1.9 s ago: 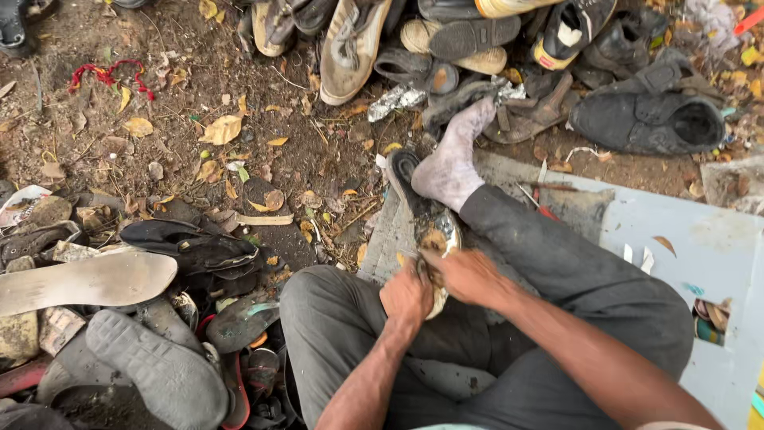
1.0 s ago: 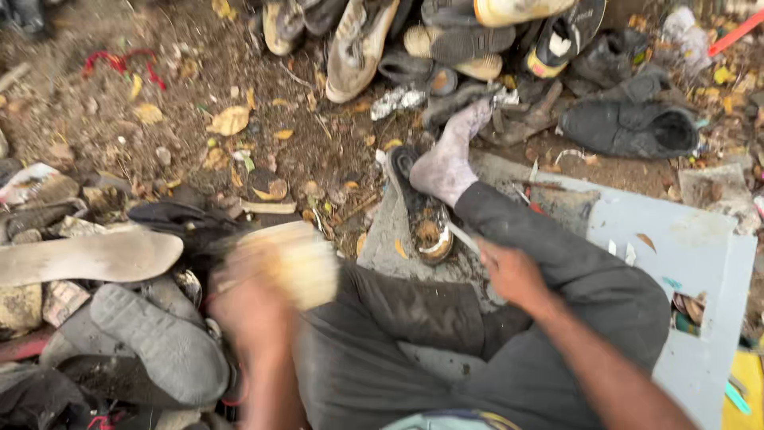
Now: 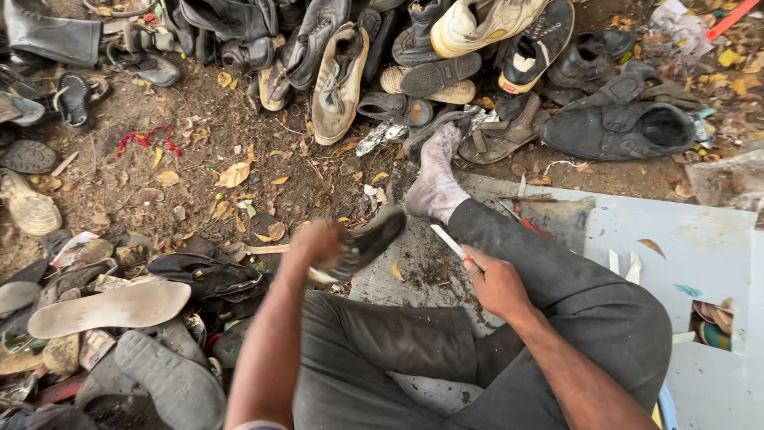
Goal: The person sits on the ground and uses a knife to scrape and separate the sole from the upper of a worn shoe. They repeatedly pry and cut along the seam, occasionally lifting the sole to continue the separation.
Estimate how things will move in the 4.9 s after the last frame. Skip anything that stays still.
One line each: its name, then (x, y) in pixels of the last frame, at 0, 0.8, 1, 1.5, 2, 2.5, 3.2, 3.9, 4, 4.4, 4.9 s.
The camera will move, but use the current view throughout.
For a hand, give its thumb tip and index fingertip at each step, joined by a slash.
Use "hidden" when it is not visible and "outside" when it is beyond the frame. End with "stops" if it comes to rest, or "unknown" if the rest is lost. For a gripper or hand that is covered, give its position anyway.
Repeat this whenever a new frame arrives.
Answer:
red-handled knife: (452, 245) (434, 253) (441, 253) (428, 247) (404, 238) (411, 256) (432, 288) (423, 290) (423, 291) (420, 308) (417, 306)
black shoe sole: (362, 245) (391, 229) (387, 227) (390, 244) (388, 246) (391, 247) (392, 255) (396, 251) (394, 251) (389, 252) (385, 245)
left hand: (342, 246)/(343, 238) (410, 241)/(406, 226) (407, 242)/(401, 228) (401, 250)/(398, 238) (401, 251)/(401, 243) (402, 257)/(403, 247) (402, 263)/(399, 252) (396, 281)/(402, 269) (392, 282)/(402, 272) (381, 281)/(386, 272) (409, 259)/(378, 247)
right hand: (465, 263)/(463, 246) (453, 268)/(449, 252) (455, 267)/(452, 253) (439, 262)/(437, 251) (418, 263)/(419, 259) (418, 275)/(419, 265) (439, 303)/(442, 296) (427, 299)/(431, 298) (427, 300)/(432, 299) (429, 317)/(434, 321) (423, 313)/(423, 307)

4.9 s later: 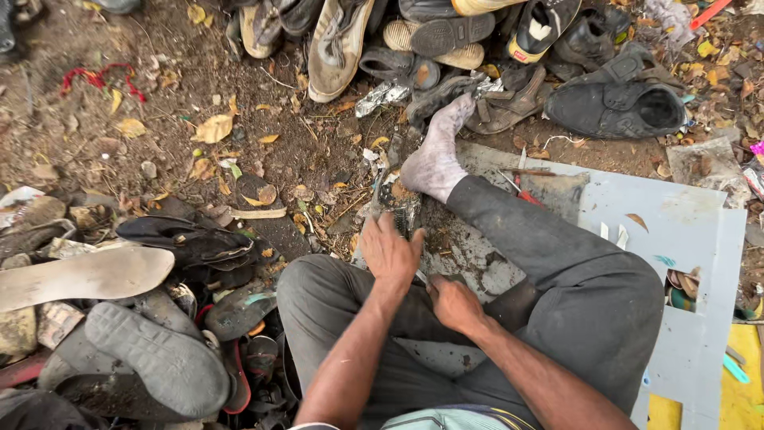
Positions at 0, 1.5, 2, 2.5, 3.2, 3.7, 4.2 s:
red-handled knife: (424, 279) (431, 229) (444, 245) (443, 257) (436, 256) (430, 260) (438, 253)
black shoe sole: (398, 217) (409, 196) (418, 196) (419, 197) (420, 192) (416, 205) (416, 205)
cream and black insole piece: hidden (405, 195) (420, 201) (418, 204) (420, 200) (400, 217) (404, 236)
left hand: (422, 232)/(390, 218) (422, 216)/(414, 231) (428, 215)/(423, 231) (426, 208)/(423, 223) (422, 207)/(416, 220) (395, 230)/(387, 229) (404, 209)/(377, 200)
right hand: (430, 287)/(430, 281) (439, 246)/(444, 251) (445, 256)/(448, 259) (443, 264)/(446, 265) (434, 260)/(432, 266) (432, 272)/(433, 274) (443, 265)/(444, 262)

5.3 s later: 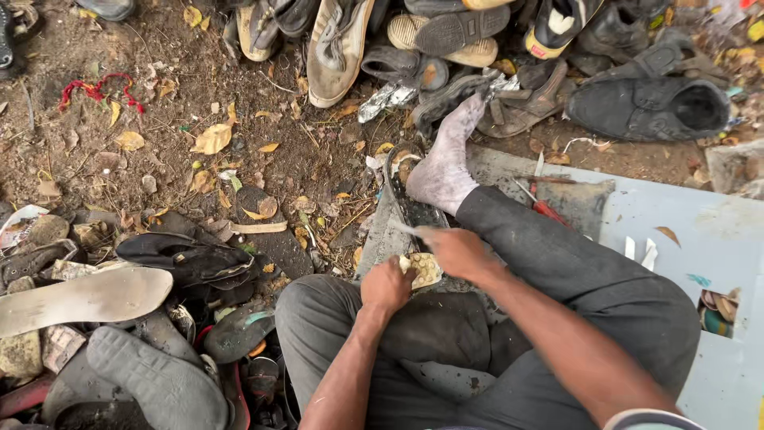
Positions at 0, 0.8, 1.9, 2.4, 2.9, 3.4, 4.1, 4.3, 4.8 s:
red-handled knife: (408, 229) (418, 261) (411, 249) (417, 265) (473, 238) (451, 234) (483, 209) (455, 207) (435, 228)
black shoe sole: (418, 211) (418, 211) (418, 211) (418, 211) (418, 211) (418, 211) (277, 235) hidden hidden
cream and black insole piece: (420, 270) (434, 312) (372, 266) (370, 267) (333, 262) hidden hidden hidden hidden
flat grey sharpening bar: hidden hidden hidden hidden hidden hidden hidden (385, 183) (363, 191)
left hand: (414, 273)/(397, 269) (434, 341)/(424, 334) (424, 268)/(416, 274) (421, 287)/(415, 287) (301, 257)/(314, 255) (267, 388)/(272, 366) (248, 242)/(252, 239) (35, 185)/(33, 175) (358, 210)/(343, 198)
right hand: (436, 242)/(424, 230) (450, 273)/(431, 260) (437, 263)/(422, 248) (448, 287)/(435, 270) (485, 257)/(483, 238) (447, 251)/(458, 253) (478, 226)/(478, 227) (455, 225)/(455, 224) (428, 249)/(443, 244)

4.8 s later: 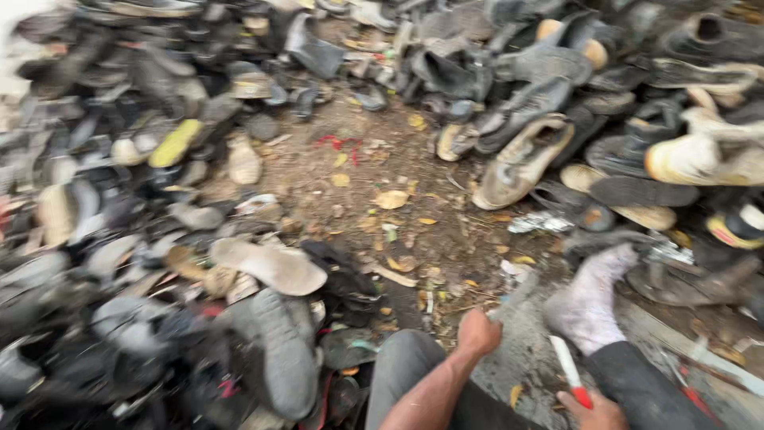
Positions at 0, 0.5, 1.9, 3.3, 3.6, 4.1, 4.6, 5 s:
red-handled knife: (569, 370) (691, 253) (544, 244) (598, 407) (558, 365) (557, 387) (555, 374) outside
beige canvas sneaker: (522, 162) (522, 162) (522, 249) (572, 346) (565, 339) (555, 334) (563, 337) (568, 342)
flat grey sharpening bar: (513, 299) (548, 300) hidden (561, 305) stops
left hand: (499, 312)/(488, 295) (543, 329)/(533, 312) (503, 277)/(498, 272) (543, 351)/(529, 356) (538, 355)/(533, 356) (531, 358)/(530, 358) (535, 359)/(534, 355) (527, 340)/(530, 344)
right hand: (555, 387)/(572, 392) (667, 270)/(685, 284) (534, 265)/(548, 263) outside (570, 390)/(571, 392) (566, 417)/(567, 412) (557, 406)/(559, 400) outside

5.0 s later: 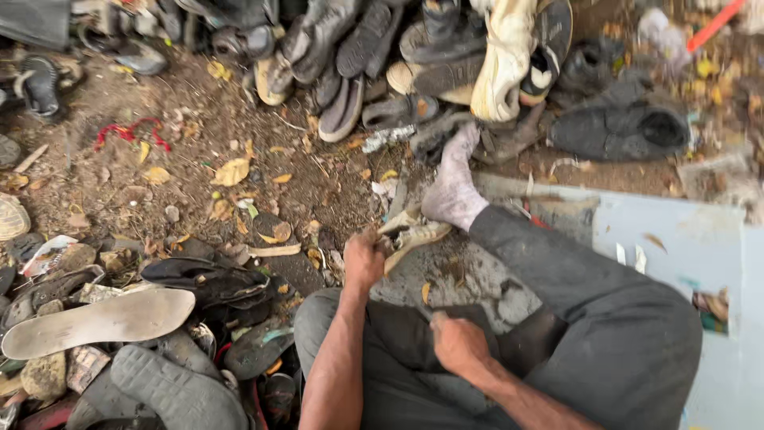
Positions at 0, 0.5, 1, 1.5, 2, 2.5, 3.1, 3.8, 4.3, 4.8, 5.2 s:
red-handled knife: (430, 315) (396, 247) (410, 284) (383, 342) (442, 291) (474, 274) (466, 271) (461, 304) (451, 289) (466, 280) (455, 287)
beige canvas sneaker: (411, 234) (412, 230) (414, 231) (410, 237) (424, 233) (440, 237) (442, 221) stops
left hand: (381, 251)/(385, 253) (395, 258)/(393, 253) (400, 254)/(399, 253) (389, 242)/(396, 241) (392, 283)/(398, 277) (441, 278)/(439, 277) (458, 267)/(458, 259) (464, 255)/(463, 252) (464, 255)/(466, 250) (461, 248)/(466, 243) (465, 254)/(471, 249)
right hand: (433, 305)/(436, 305) (409, 273)/(411, 272) (414, 290)/(411, 286) (406, 316)/(404, 322) (449, 310)/(444, 316) (474, 289)/(468, 292) (468, 276)/(469, 278) (461, 302)/(462, 304) (450, 299)/(445, 305) (466, 280)/(459, 282) (452, 295)/(445, 300)

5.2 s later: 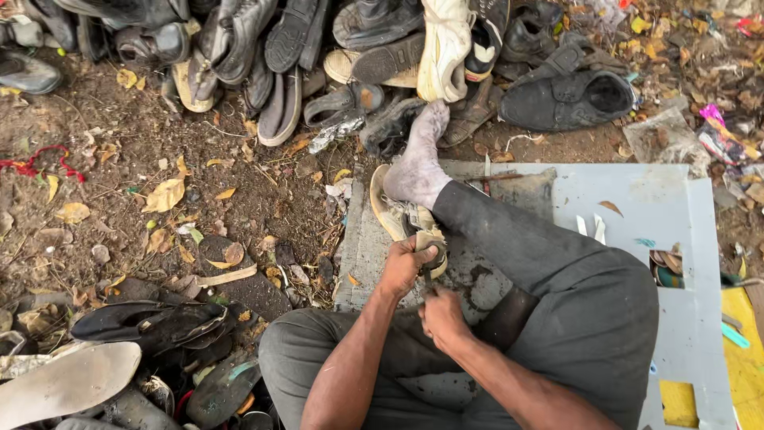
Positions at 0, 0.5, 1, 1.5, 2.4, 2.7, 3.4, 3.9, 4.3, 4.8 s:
red-handled knife: (429, 283) (454, 279) (460, 278) (452, 276) (412, 257) (410, 279) (421, 272) (430, 268) (415, 261) (406, 271)
beige canvas sneaker: (406, 220) (410, 217) (402, 230) (363, 240) (351, 234) (353, 241) (357, 240) (366, 242) (362, 269) (356, 271)
left hand: (433, 248)/(438, 242) (421, 277)/(416, 266) (429, 274)/(427, 270) (405, 247)/(408, 236) (400, 240)/(398, 234) (387, 234)/(387, 232) (394, 257)/(398, 246) (397, 256)/(390, 259) (403, 255)/(393, 253) (399, 249)/(391, 242)
right hand: (426, 292)/(420, 297) (453, 301)/(445, 304) (458, 290)/(450, 289) (456, 296)/(449, 298) (416, 268)/(420, 272) (410, 276)/(412, 277) (427, 284)/(420, 289) (427, 273)/(424, 279) (417, 264)/(418, 266) (411, 279)/(414, 279)

